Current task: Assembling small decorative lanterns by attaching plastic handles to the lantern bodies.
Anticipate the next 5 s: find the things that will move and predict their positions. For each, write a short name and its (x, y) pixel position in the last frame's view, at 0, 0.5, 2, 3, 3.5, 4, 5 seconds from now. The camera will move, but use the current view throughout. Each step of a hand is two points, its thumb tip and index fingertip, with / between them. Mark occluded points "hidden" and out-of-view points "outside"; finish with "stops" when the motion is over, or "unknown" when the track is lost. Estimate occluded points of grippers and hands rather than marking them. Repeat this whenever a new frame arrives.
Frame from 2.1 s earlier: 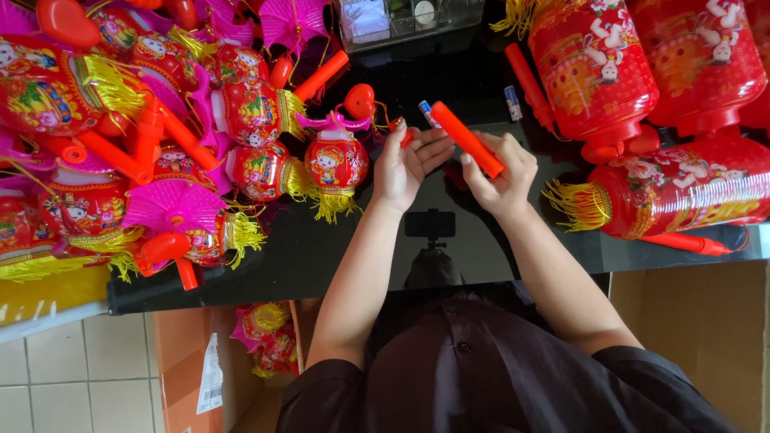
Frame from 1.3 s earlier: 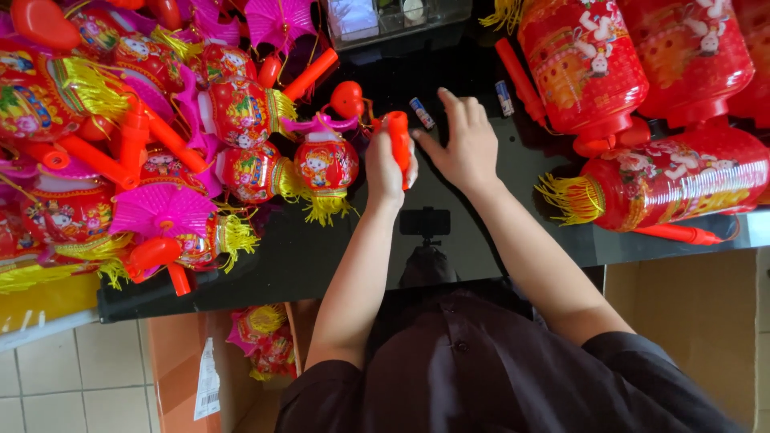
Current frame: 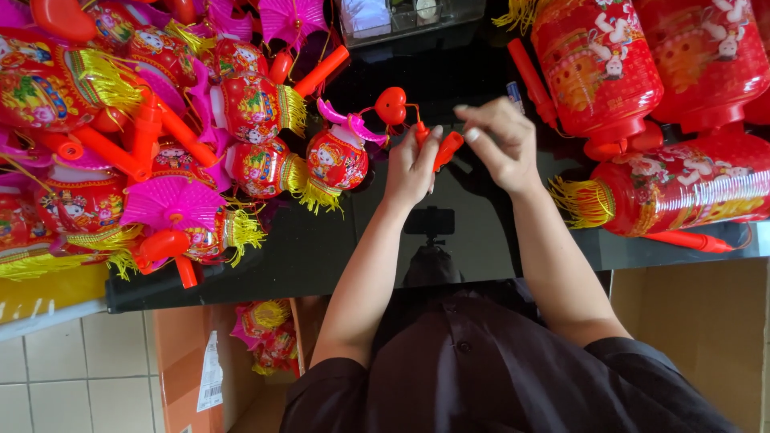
red plastic handle tube: (444, 152) (442, 157) (448, 164) (444, 159) (438, 152) (469, 150) (451, 147)
blue and white battery: (515, 96) hidden (475, 128) (462, 133) (448, 130) (460, 113) hidden
left hand: (437, 131)/(437, 155) (437, 132)/(437, 155) (447, 136)/(444, 161) (441, 131)/(444, 154) (430, 128)/(440, 148) (400, 118)/(424, 122) (441, 129)/(430, 128)
right hand: (469, 125)/(463, 110) (490, 112)/(501, 90) (486, 125)/(493, 104) (465, 136)/(471, 124) (435, 153)/(437, 132) (471, 119)/(454, 106) (440, 152)/(451, 140)

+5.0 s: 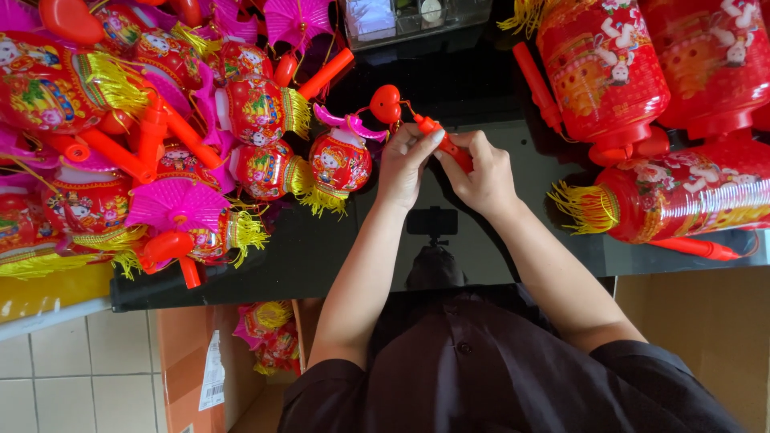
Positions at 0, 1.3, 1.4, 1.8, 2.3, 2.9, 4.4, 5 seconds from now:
red plastic handle tube: (455, 150) (454, 148) (456, 150) (459, 151) (459, 154) (461, 158) (470, 175) (472, 176)
left hand: (445, 132)/(434, 132) (436, 132)/(439, 117) (438, 134)/(440, 120) (441, 131)/(436, 115) (442, 137)/(437, 115) (443, 136)/(436, 114) (433, 139)/(433, 121) (439, 146)/(438, 130)
right hand: (444, 155)/(455, 143) (447, 147)/(450, 132) (448, 155)/(454, 142) (451, 155)/(457, 140) (456, 147)/(444, 137) (454, 150)/(449, 154) (455, 144)/(441, 160) (463, 135)/(463, 181)

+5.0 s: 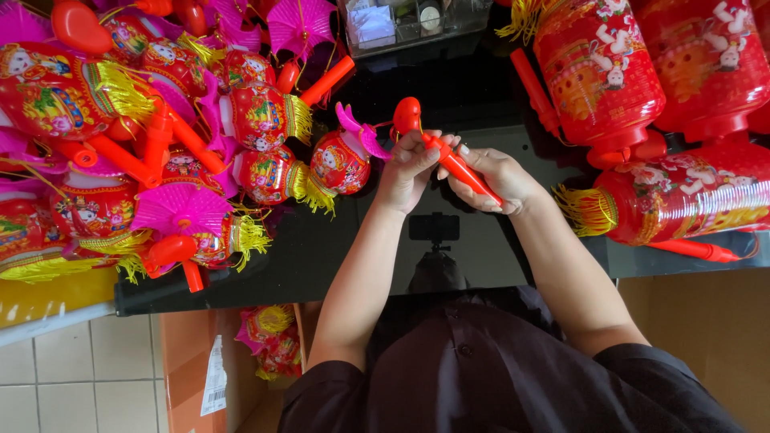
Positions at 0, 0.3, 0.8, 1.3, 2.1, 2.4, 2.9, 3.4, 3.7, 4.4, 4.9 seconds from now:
red plastic handle tube: (470, 178) (468, 180) (469, 183) (460, 150) (484, 153) (484, 151) (488, 157) (481, 161) stops
small red lantern with magenta roof and yellow tassel: (340, 162) (340, 162) (340, 162) (340, 162) (346, 153) (356, 148) (402, 164) (408, 165) stops
left hand: (438, 149)/(437, 133) (441, 146)/(438, 130) (443, 150)/(435, 137) (456, 145)/(440, 117) (378, 159)/(333, 120) (388, 155)/(332, 116) (389, 179)/(396, 134) (390, 173)/(400, 135) (385, 167)/(407, 134) (389, 166)/(409, 134) (392, 165)/(410, 133)
right hand: (461, 137)/(462, 183) (454, 152)/(446, 167) (448, 155)/(445, 179) (450, 155)/(455, 141) (474, 128)/(460, 131) (478, 130)/(461, 132) (494, 146)/(469, 145) (492, 131)/(461, 147) (486, 133)/(461, 142) (482, 126)/(457, 137) (484, 124)/(458, 135)

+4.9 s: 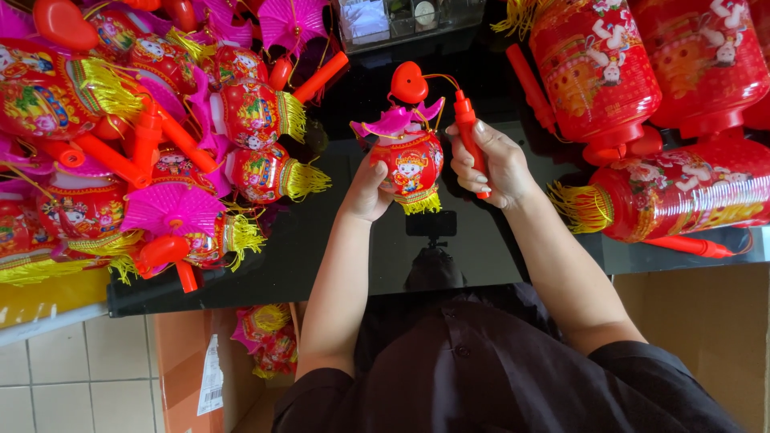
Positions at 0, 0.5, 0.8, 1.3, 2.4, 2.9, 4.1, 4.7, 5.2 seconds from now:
red plastic handle tube: (474, 154) (473, 154) (473, 155) (474, 157) (471, 155) (474, 156) (485, 134) (498, 129) (490, 131)
small red lantern with magenta roof and yellow tassel: (407, 164) (407, 162) (407, 164) (408, 164) (408, 164) (409, 163) (434, 141) (452, 128) (441, 137)
left hand: (385, 164)/(404, 131) (386, 163)/(404, 131) (386, 164)/(405, 131) (387, 163)/(406, 130) (389, 163)/(407, 131) (388, 160)/(409, 135) (444, 186)/(444, 173) (422, 194)/(435, 192) (426, 210)/(454, 187)
right hand: (478, 122)/(452, 133) (476, 123)/(451, 134) (477, 125)/(453, 138) (477, 126)/(455, 139) (473, 129)/(451, 133) (475, 129)/(453, 134) (461, 138)/(468, 118) (486, 126)/(490, 115) (472, 133)/(478, 102)

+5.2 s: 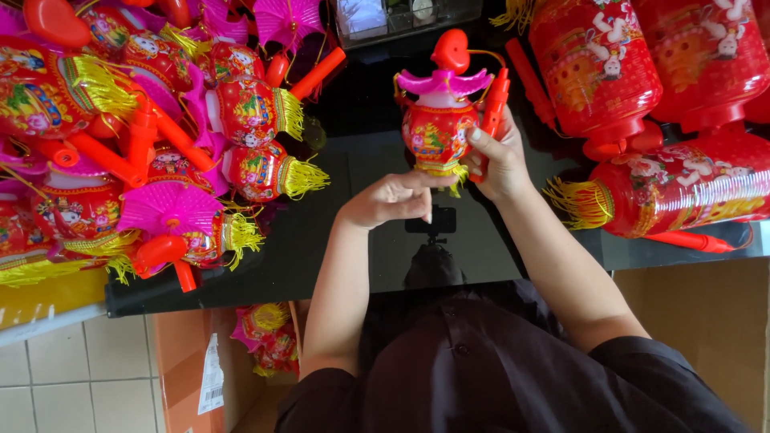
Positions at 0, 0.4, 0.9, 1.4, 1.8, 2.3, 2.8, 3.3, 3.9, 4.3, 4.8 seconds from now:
red plastic handle tube: (490, 127) (493, 126) (487, 130) (494, 128) (492, 134) (495, 133) (500, 127) (497, 129) (491, 131) (508, 171) (492, 192)
small red lantern with magenta roof and yellow tassel: (440, 133) (445, 129) (440, 137) (445, 136) (431, 133) (432, 132) (436, 138) (440, 138) (435, 146) (433, 206) (408, 187)
left hand: (426, 207)/(453, 184) (432, 214)/(462, 199) (390, 162)/(387, 138) (421, 183)/(425, 170) (425, 155)/(403, 131) (427, 148)/(411, 152) (404, 179)/(413, 175) (416, 176)/(410, 107) (443, 181)/(419, 123) (415, 228)/(421, 227) (424, 212)/(397, 166)
right hand: (472, 130)/(477, 98) (475, 126)/(482, 97) (473, 133)/(477, 105) (475, 138)/(483, 111) (441, 164)/(483, 122) (442, 161)/(486, 123) (453, 160)/(489, 117) (463, 157)/(475, 112) (480, 143)/(480, 114) (505, 218)/(488, 205) (488, 196)/(485, 153)

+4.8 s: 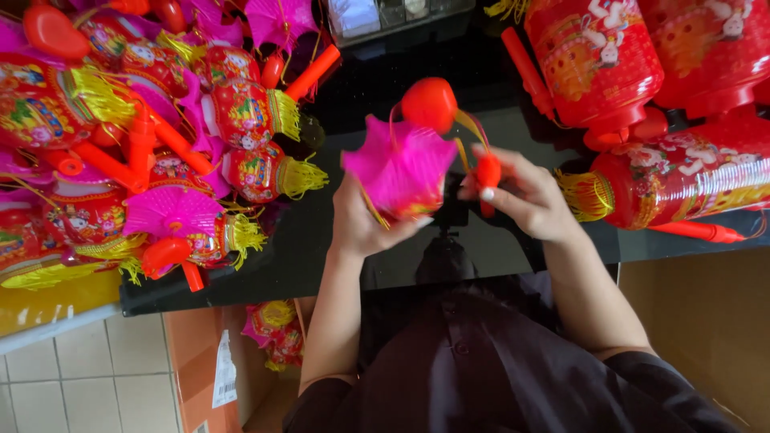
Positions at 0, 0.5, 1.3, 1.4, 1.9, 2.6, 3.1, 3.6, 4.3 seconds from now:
red plastic handle tube: (487, 190) (496, 180) (469, 168) (477, 169) (485, 175) (484, 184) (481, 179) (481, 175) (482, 173)
small red lantern with magenta roof and yellow tassel: (403, 186) (385, 192) (351, 186) stops
left hand: (419, 211)/(392, 167) (384, 195)/(354, 201) (436, 133)/(446, 121) (437, 139)/(447, 121) (432, 150)/(448, 132) (435, 150)/(450, 139) (429, 147)/(444, 135) (431, 144)/(445, 133) (431, 141)/(447, 130)
right hand: (484, 194)/(479, 151) (485, 173)/(466, 151) (482, 183)/(473, 167) (485, 180)/(484, 162) (498, 189)/(503, 201) (491, 206)/(501, 200) (488, 196)/(499, 191) (489, 190)/(498, 187) (489, 188)/(500, 190)

